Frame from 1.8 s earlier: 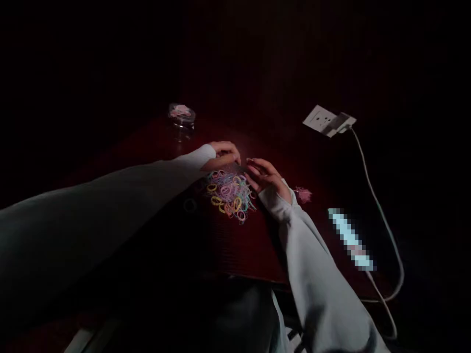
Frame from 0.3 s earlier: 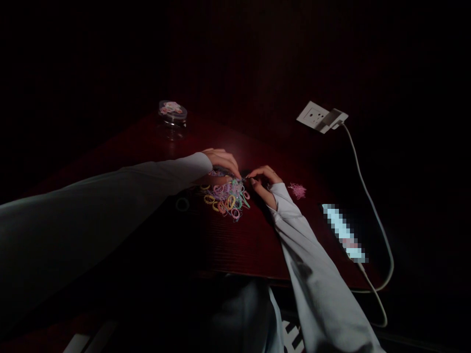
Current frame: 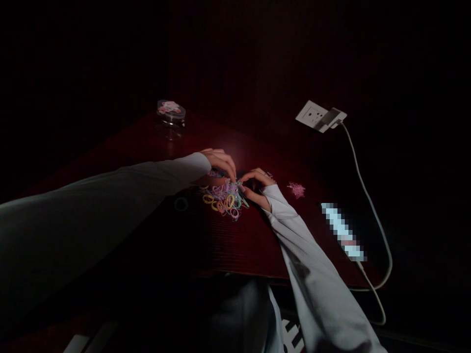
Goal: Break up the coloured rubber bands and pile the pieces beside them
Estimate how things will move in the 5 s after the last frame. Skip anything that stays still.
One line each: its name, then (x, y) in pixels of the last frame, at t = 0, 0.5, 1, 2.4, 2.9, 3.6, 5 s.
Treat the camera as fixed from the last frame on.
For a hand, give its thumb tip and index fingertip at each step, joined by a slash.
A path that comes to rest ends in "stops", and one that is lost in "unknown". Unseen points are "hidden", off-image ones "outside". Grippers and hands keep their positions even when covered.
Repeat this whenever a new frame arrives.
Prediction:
left hand: (231, 180)/(232, 183) (229, 177)/(232, 179) (238, 187)/(235, 180) (237, 172)/(234, 179) (235, 179)/(233, 181) stops
right hand: (239, 186)/(239, 184) (237, 188)/(238, 187) (238, 182)/(240, 181) (241, 173)/(241, 180) (242, 173)/(241, 179) (241, 176)/(237, 183) (243, 172)/(242, 188)

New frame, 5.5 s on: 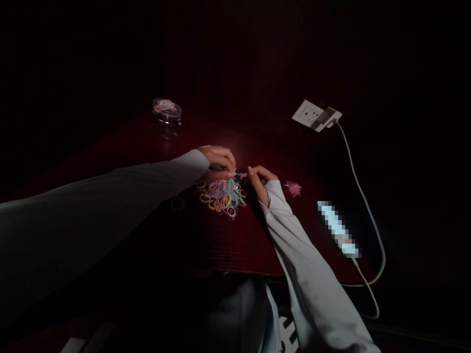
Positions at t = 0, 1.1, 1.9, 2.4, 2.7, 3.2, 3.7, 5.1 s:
pink rubber band: hidden hidden hidden (238, 179) (238, 178) (283, 165) hidden hidden
right hand: (246, 166)/(245, 181) (253, 165)/(249, 174) (303, 177)/(302, 182) (242, 174)/(237, 176) (238, 176)/(235, 183) (286, 166)/(283, 171) (303, 176)/(300, 184) (272, 164)/(272, 168)

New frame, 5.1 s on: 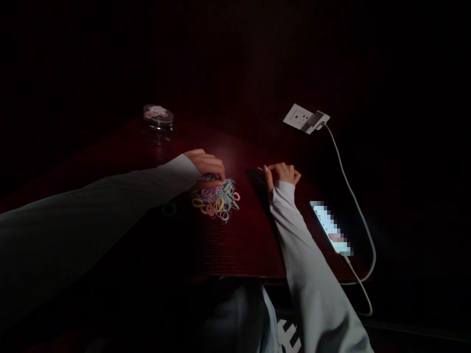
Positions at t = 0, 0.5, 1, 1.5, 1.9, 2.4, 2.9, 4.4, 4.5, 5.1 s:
left hand: (223, 182)/(221, 182) (221, 192)/(225, 183) (221, 196)/(222, 186) (222, 190)/(220, 184) (225, 182)/(220, 184) (225, 191)/(215, 187) (227, 185)/(221, 187) (225, 178)/(223, 184) (226, 180)/(223, 184) (225, 172)/(222, 180)
right hand: (264, 166)/(264, 171) (266, 167)/(266, 176) (230, 194)/(225, 188) (225, 191)/(224, 188) (225, 187)/(223, 186) (226, 187)/(222, 184) (225, 184)/(224, 183) (227, 181)/(226, 184) (229, 179)/(227, 185) (231, 179)/(229, 186)

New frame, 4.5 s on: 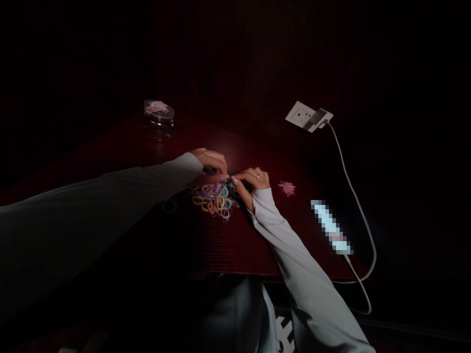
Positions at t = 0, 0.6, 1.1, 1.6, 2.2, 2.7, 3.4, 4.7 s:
purple rubber band: (229, 177) (231, 177) (266, 171) (267, 178) hidden hidden hidden hidden
left hand: (227, 178)/(224, 182) (227, 169)/(223, 177) (226, 169)/(222, 179) (226, 172)/(222, 180) (226, 172)/(222, 182) (224, 166)/(221, 175) (221, 172)/(228, 170) (223, 176)/(219, 184)
right hand: (231, 177)/(228, 183) (232, 176)/(230, 183) (269, 171)/(267, 174) (275, 172)/(270, 176) (264, 175)/(258, 172) (271, 174)/(266, 176) (235, 175)/(232, 169) (230, 175)/(231, 177)

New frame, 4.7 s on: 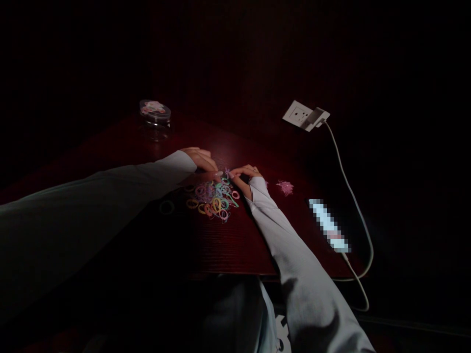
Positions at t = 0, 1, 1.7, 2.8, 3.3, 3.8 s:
purple rubber band: (227, 174) (223, 173) (223, 172) (240, 173) hidden hidden
left hand: (220, 176)/(216, 184) (222, 168)/(217, 173) (219, 163)/(214, 170) (221, 169)/(217, 173) stops
right hand: (228, 174)/(228, 176) (225, 170)/(218, 177) (224, 173)/(222, 181) (242, 168)/(239, 176) (224, 178)/(222, 180) (222, 178)/(221, 180)

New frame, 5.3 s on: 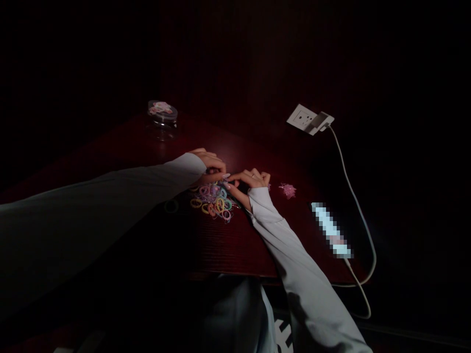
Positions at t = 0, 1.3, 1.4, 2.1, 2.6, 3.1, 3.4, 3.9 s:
left hand: (225, 176)/(220, 180) (223, 170)/(221, 174) (222, 167)/(223, 168) (217, 170)/(218, 171) (216, 169)/(215, 169) (217, 168)/(215, 170) (216, 167)/(216, 169) (218, 163)/(216, 164)
right hand: (222, 182)/(225, 183) (268, 173)/(270, 185) (259, 170)/(260, 182) (230, 167)/(225, 172) (227, 172)/(223, 174) (222, 168)/(221, 176) (226, 165)/(224, 174) (234, 161)/(230, 172)

